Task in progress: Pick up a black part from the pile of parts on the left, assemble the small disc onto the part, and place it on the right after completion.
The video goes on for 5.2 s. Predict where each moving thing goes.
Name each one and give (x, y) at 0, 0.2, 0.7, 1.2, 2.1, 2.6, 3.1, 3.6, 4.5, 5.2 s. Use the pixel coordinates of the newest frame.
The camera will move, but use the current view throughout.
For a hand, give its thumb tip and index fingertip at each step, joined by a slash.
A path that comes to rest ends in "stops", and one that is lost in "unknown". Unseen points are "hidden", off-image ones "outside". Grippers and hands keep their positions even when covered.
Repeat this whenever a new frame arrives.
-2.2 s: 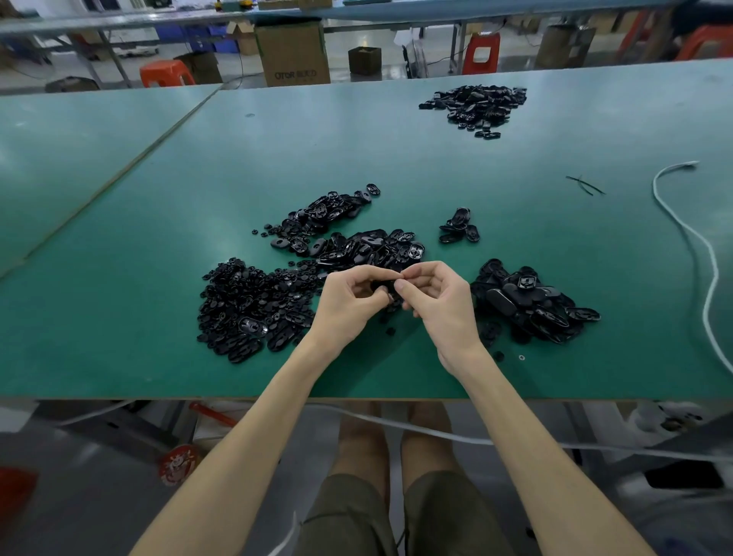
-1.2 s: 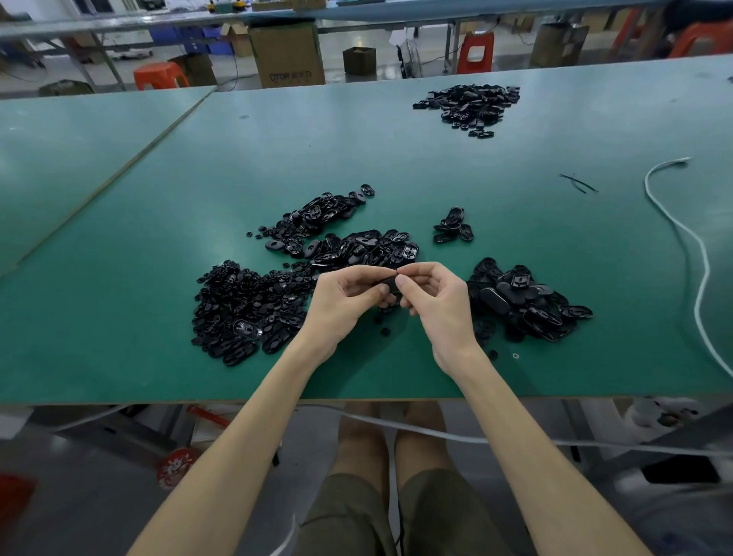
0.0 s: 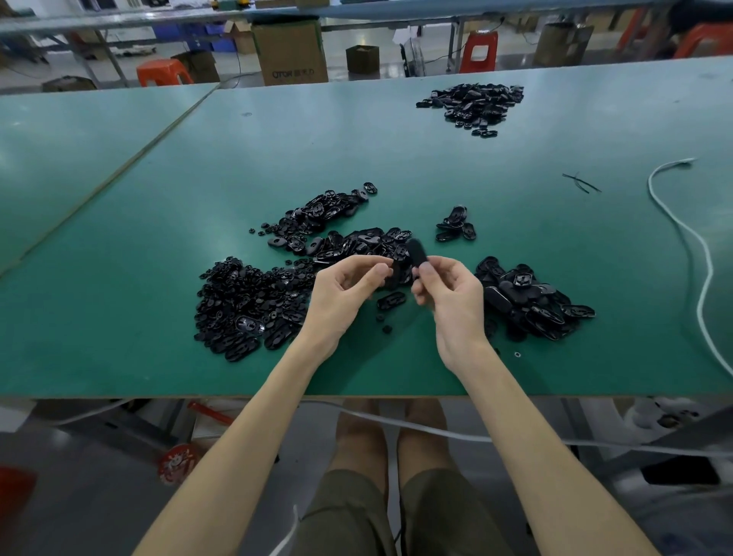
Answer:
black oval plastic part: (417, 253) (455, 246) hidden hidden hidden hidden hidden hidden hidden hidden
black oval plastic part: (392, 302) (386, 297) (392, 286) (396, 273) (397, 276) (394, 276) (397, 273) (396, 268) stops
left hand: (385, 269)/(389, 261) (402, 301)/(404, 285) (383, 282)/(393, 276) (384, 284)/(385, 264) (318, 277)/(317, 280) (374, 273)/(374, 274) (377, 276)/(380, 273) (386, 279)/(387, 276) (379, 272)/(378, 272) (385, 274)/(385, 279)
right hand: (423, 270)/(421, 266) (442, 262)/(446, 262) (450, 258)/(465, 250) (398, 278)/(401, 274) (404, 278)/(404, 263) (405, 276)/(406, 267) (405, 274)/(411, 268) (400, 276)/(409, 275) (388, 283)/(397, 280) (390, 284)/(397, 279)

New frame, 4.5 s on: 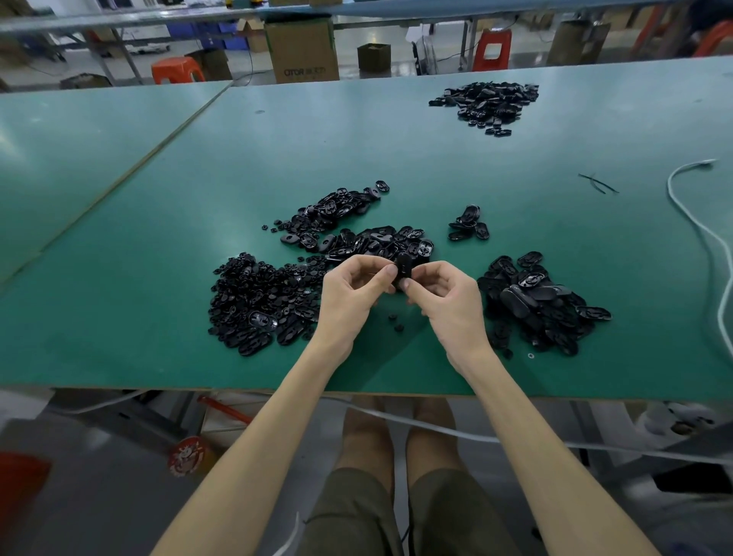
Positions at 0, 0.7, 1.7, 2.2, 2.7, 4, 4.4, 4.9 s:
right hand: (401, 281)/(410, 278) (402, 282)/(410, 278) (400, 282)/(410, 278) (397, 283)/(405, 279) (397, 277)/(406, 271) (390, 285)/(397, 285) (390, 286)/(396, 291) (412, 270)/(413, 268)

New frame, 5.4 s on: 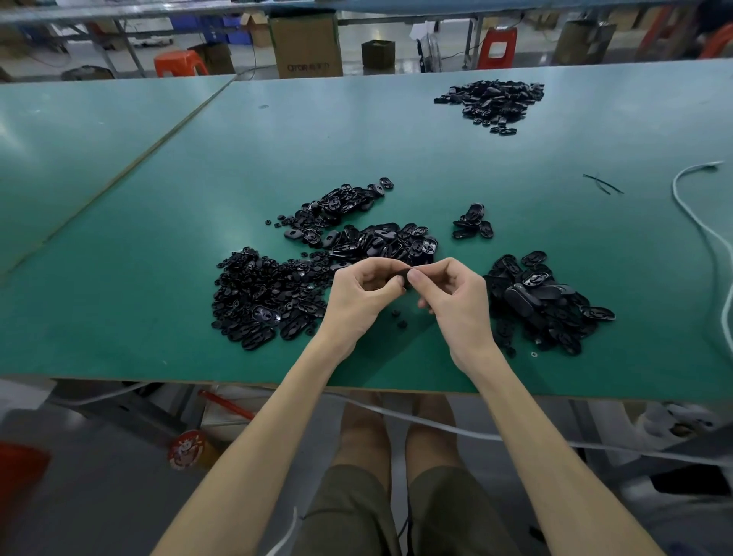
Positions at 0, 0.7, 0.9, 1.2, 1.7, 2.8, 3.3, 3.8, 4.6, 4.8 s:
black oval plastic part: (407, 279) (408, 277) (407, 278) (412, 256) hidden hidden hidden hidden hidden hidden
black oval plastic part: hidden hidden hidden hidden hidden (400, 260) (401, 276) stops
left hand: (400, 282)/(406, 270) (402, 282)/(407, 268) (400, 284)/(406, 271) (403, 261)/(405, 246) (498, 264)/(511, 253) (389, 266)/(396, 253) (330, 257)/(339, 254) (344, 278)/(339, 275) (384, 264)/(387, 270) (373, 265)/(378, 263)
right hand: (411, 274)/(414, 276) (415, 273)/(419, 274) (413, 276)/(416, 277) (410, 277)/(416, 265) (445, 271)/(425, 266) (417, 275)/(419, 266) (411, 278)/(410, 274) (411, 280)/(409, 277) (418, 275)/(418, 266) (418, 275)/(416, 265)

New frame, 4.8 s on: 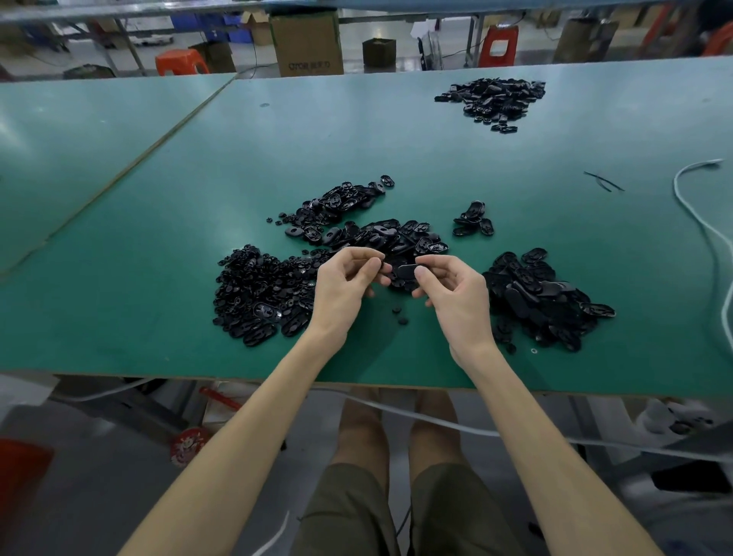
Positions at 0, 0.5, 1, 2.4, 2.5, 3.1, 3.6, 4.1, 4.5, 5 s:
left hand: (374, 262)/(379, 260) (392, 268)/(392, 268) (402, 283)/(401, 278) (388, 267)/(395, 264) (387, 267)/(395, 264) (400, 282)/(401, 273) (395, 288)/(398, 280) (399, 286)/(401, 273) (399, 276)/(400, 265) (513, 261)/(521, 249)
right hand: (418, 272)/(417, 262) (417, 271)/(415, 259) (412, 272)/(414, 269) (412, 273)/(418, 267) (411, 274)/(417, 267) (407, 279)/(409, 268) (403, 284)/(407, 277) (407, 280)/(412, 272) (416, 274)/(418, 261) (442, 279)/(432, 267)

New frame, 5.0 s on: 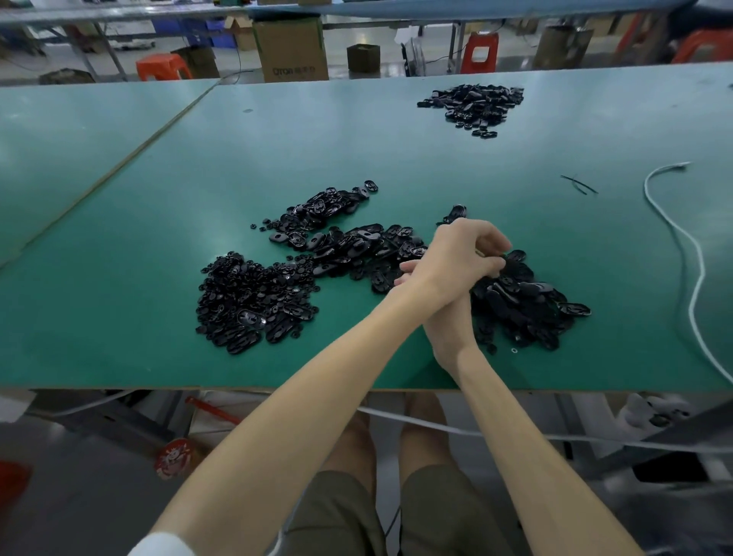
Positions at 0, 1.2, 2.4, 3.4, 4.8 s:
left hand: (493, 263)/(501, 251) (358, 251)/(354, 237) (315, 279)/(315, 277) (378, 272)/(376, 261) (376, 278)/(370, 269)
right hand: (425, 282)/(416, 270) (406, 282)/(401, 273) (407, 267)/(405, 266) (399, 279)/(406, 267) (398, 283)/(399, 269)

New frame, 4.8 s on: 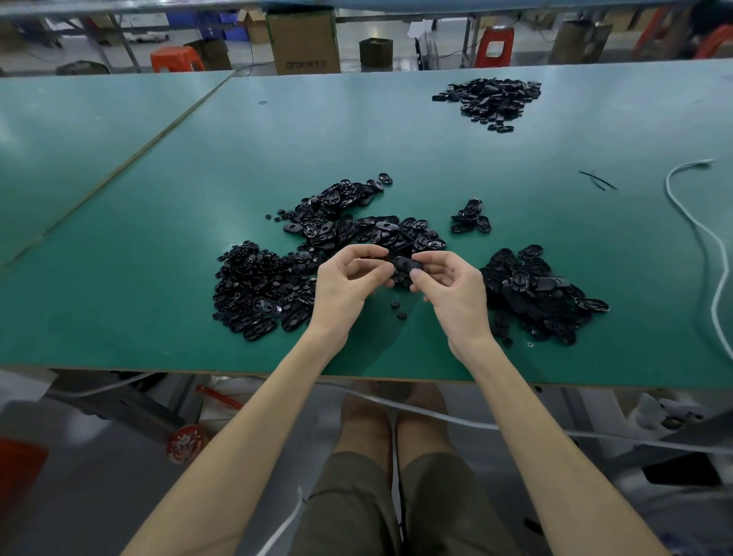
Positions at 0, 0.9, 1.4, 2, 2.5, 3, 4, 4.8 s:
black oval plastic part: (407, 265) (406, 266) (403, 265) (402, 265) (397, 266) (389, 263) (399, 270) (391, 277)
left hand: (391, 269)/(385, 259) (398, 273)/(395, 269) (397, 273)/(392, 271) (397, 272)/(393, 272) (397, 274)/(381, 262) (390, 265)/(384, 254) (394, 277)/(400, 258) (388, 283)/(403, 267)
right hand: (413, 274)/(414, 260) (407, 277)/(409, 260) (406, 278)/(407, 260) (405, 277)/(407, 259) (405, 279)/(406, 262) (395, 281)/(398, 270) (408, 270)/(409, 267) (401, 272)/(404, 276)

